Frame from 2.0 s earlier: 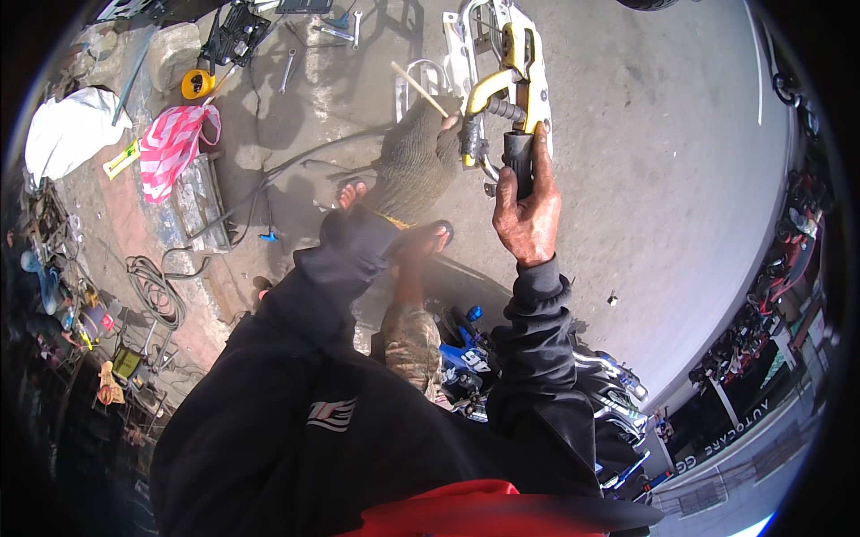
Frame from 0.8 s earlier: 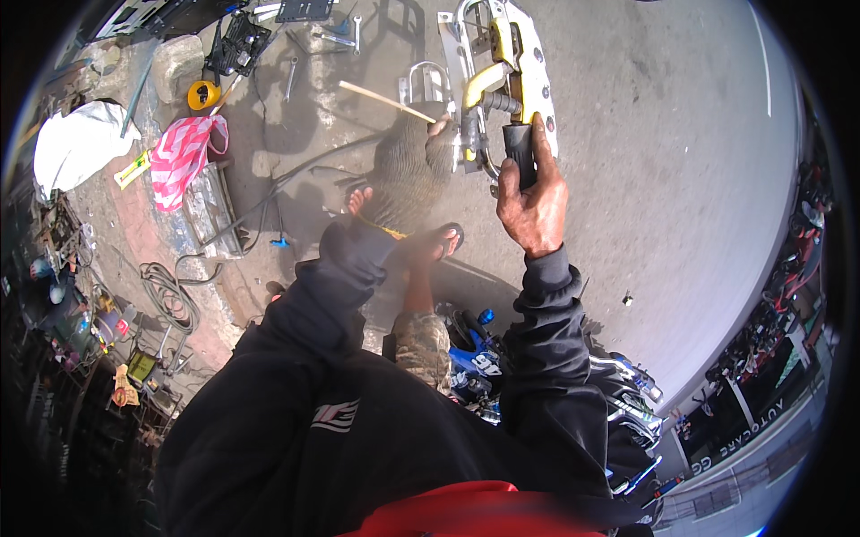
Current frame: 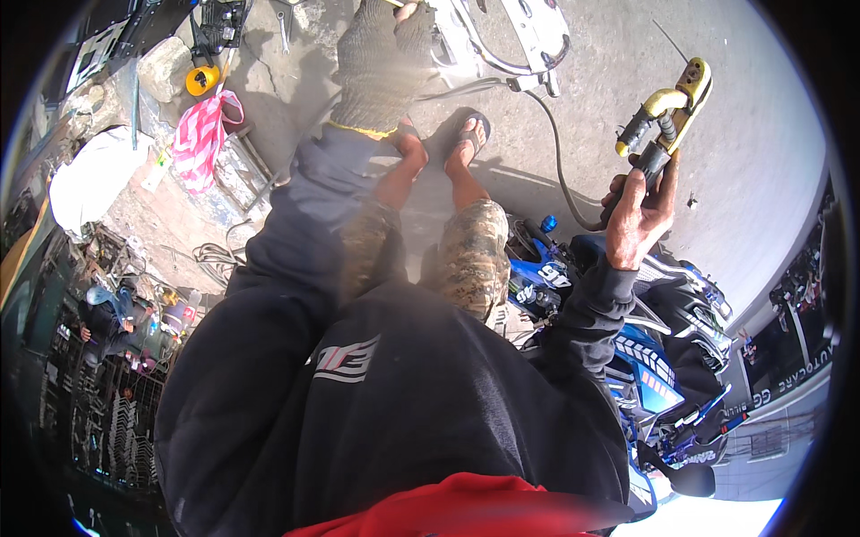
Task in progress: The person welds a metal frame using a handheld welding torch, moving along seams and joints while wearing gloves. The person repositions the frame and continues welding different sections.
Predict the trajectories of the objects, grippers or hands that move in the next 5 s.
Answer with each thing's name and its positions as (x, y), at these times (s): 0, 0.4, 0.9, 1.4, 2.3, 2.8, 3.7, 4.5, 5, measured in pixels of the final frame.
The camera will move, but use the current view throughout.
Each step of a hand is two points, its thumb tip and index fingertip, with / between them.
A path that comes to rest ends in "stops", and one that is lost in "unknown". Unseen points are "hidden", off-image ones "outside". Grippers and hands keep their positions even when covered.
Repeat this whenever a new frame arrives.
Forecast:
yellow electrode holder: (672, 121) (643, 132) (641, 111) (643, 113) (651, 120) (643, 114) (645, 121) (488, 33) outside
shiny metal rack frame: (504, 34) (480, 17) (459, 4) outside (460, 3) (459, 3) outside outside outside
long welding rod: (395, 3) (320, 9) (338, 43) (253, 17) outside (277, 13) outside (327, 44) hidden
short welding rod stub: (669, 39) (644, 65) (642, 44) (646, 47) (658, 54) (652, 45) (655, 54) hidden hidden
left hand: (417, 21)/(410, 5) (399, 41)/(395, 21) (395, 77)/(397, 49) (370, 15)/outside outside outside outside (388, 52)/(393, 24) (431, 43)/(428, 21)
right hand: (634, 169)/(670, 149) (605, 180)/(636, 163) (605, 164)/(637, 145) (609, 157)/(637, 141) (615, 160)/(643, 147) (609, 160)/(639, 144) (605, 168)/(635, 153) (487, 119)/(525, 63) (514, 88)/(541, 27)

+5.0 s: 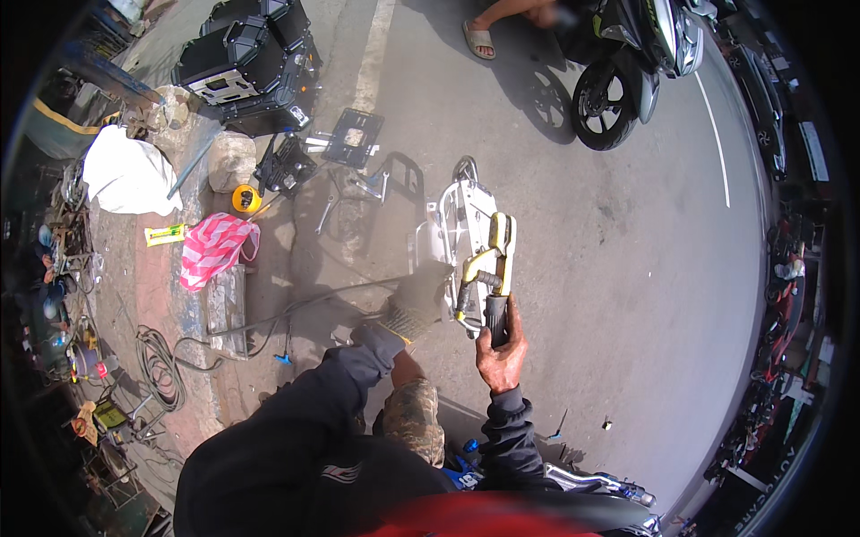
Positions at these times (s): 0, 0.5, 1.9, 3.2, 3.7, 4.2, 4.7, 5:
yellow electrode holder: (496, 273) (513, 255) (485, 256) stops
shiny metal rack frame: (462, 242) (451, 256) (462, 256) stops
long welding rod: hidden hidden (425, 283) (407, 293) stops
left hand: (443, 289)/(446, 273) (436, 286)/(440, 271) (439, 299)/(437, 276) (434, 299)/(431, 281) stops
right hand: (486, 331)/(511, 295) (505, 322)/(525, 290) (502, 316)/(509, 280) (494, 315)/(505, 280) stops

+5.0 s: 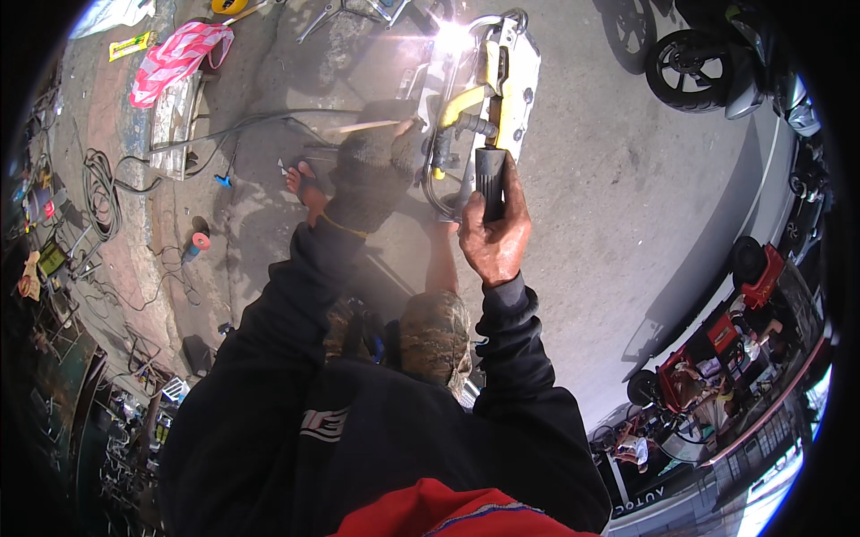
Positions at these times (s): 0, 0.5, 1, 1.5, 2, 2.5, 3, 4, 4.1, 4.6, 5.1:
long welding rod: (368, 125) (366, 125) (366, 125) (364, 125) (363, 124) (363, 125) (363, 124) (358, 121) (356, 120) (341, 121) (339, 119)
left hand: (404, 151)/(414, 116) (399, 146)/(406, 115) (401, 155)/(408, 118) (400, 151)/(407, 116) (400, 148)/(406, 116) (406, 143)/(413, 119) (399, 146)/(406, 116) (398, 142)/(404, 114) (398, 143)/(404, 116) (393, 141)/(403, 116) (403, 128)/(411, 119)

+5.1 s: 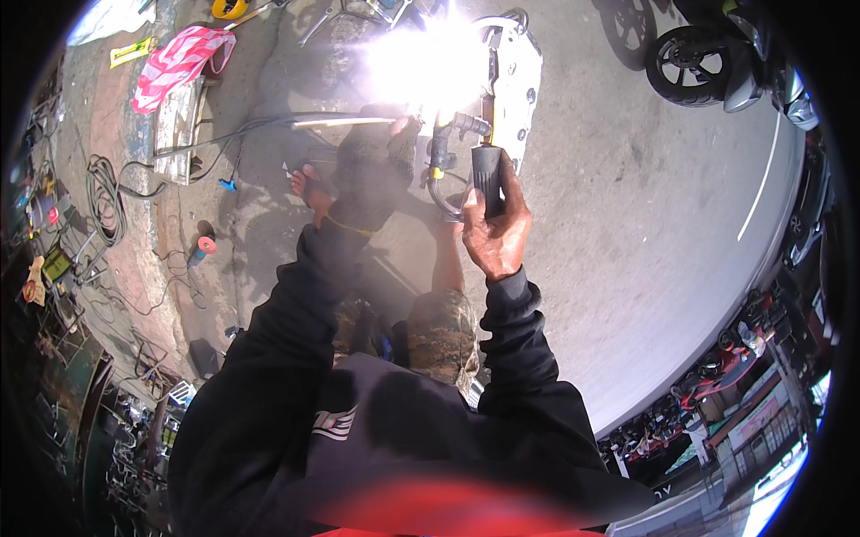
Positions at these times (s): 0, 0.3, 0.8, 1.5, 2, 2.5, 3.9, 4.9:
yellow electrode holder: (482, 114) (487, 147) (474, 169) (469, 165) stops
long welding rod: (344, 121) (330, 116) (332, 108) stops
right hand: (477, 196)/(502, 157) (474, 232)/(503, 190) (460, 251)/(490, 211) (457, 248)/(487, 208) stops

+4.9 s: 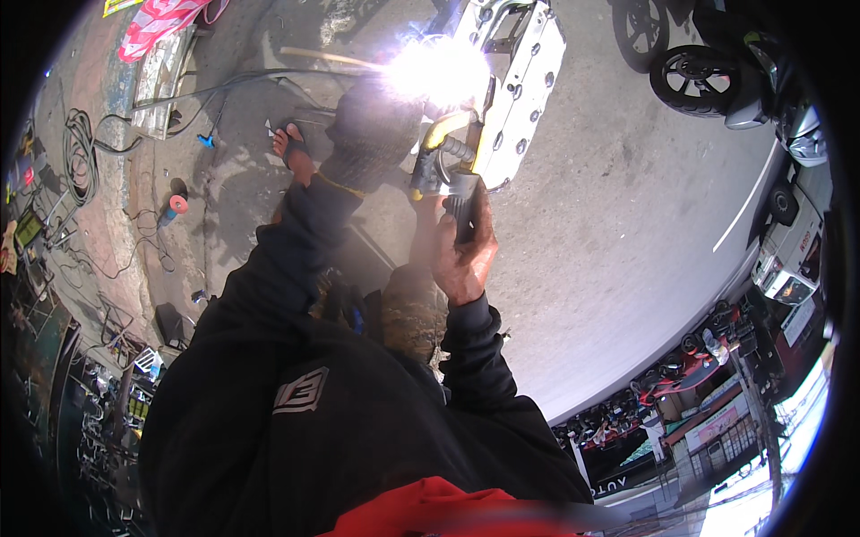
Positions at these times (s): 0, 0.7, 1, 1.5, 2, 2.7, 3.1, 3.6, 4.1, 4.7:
yellow electrode holder: (466, 138) (471, 139) (467, 138) (463, 139) (464, 134) (538, 263) (482, 307) (457, 315) (529, 328) (452, 228)
shiny metal rack frame: (493, 75) (489, 73) (491, 73) (494, 78) (492, 74) (482, 125) (479, 144) (501, 116) (509, 109) (509, 109)
long welding rod: (339, 58) (344, 57) (344, 58) (338, 58) (344, 61) (401, 24) (427, 32) (413, 18) outside outside
left hand: (409, 96)/(418, 72) (420, 93)/(421, 74) (419, 92)/(425, 72) (409, 109)/(426, 81) (412, 107)/(423, 75) (427, 80)/(430, 59) (431, 86)/(442, 70) (424, 77)/(441, 64) (413, 42)/(407, 22) (499, 52)/(515, 54)
right hand: (450, 219)/(479, 182) (451, 223)/(478, 187) (450, 219)/(476, 182) (448, 218)/(476, 183) (450, 215)/(479, 181) (509, 296)/(509, 274) (443, 315)/(447, 312) (419, 310)/(424, 315) (491, 331)/(510, 340) (410, 304)/(402, 232)

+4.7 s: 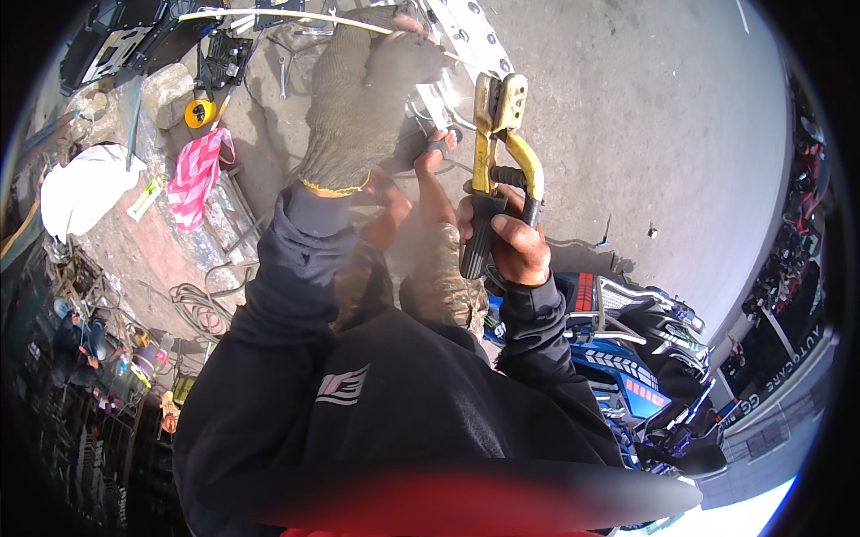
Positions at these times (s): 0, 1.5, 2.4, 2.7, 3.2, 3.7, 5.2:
yellow electrode holder: (494, 158) (584, 238) (585, 188) (581, 185) (607, 175) (601, 199) (578, 190)
shiny metal rack frame: (464, 56) (464, 56) (438, 58) (441, 60) (450, 56) (459, 82) (462, 86)
long welding rod: (322, 17) (627, 125) (545, 39) (536, 57) (538, 69) (511, 106) (492, 113)
left hand: (398, 45)/(410, 34) (466, 191)/(446, 158) (494, 134)/(480, 122) (496, 138)/(485, 124) (463, 124)/(467, 120) (464, 117)/(464, 116) (476, 129)/(469, 124)
right hand: (502, 228)/(468, 186) (576, 257)/(561, 234) (544, 250)/(572, 188) (544, 249)/(580, 190) (577, 256)/(610, 184) (566, 284)/(621, 203) (553, 279)/(595, 192)

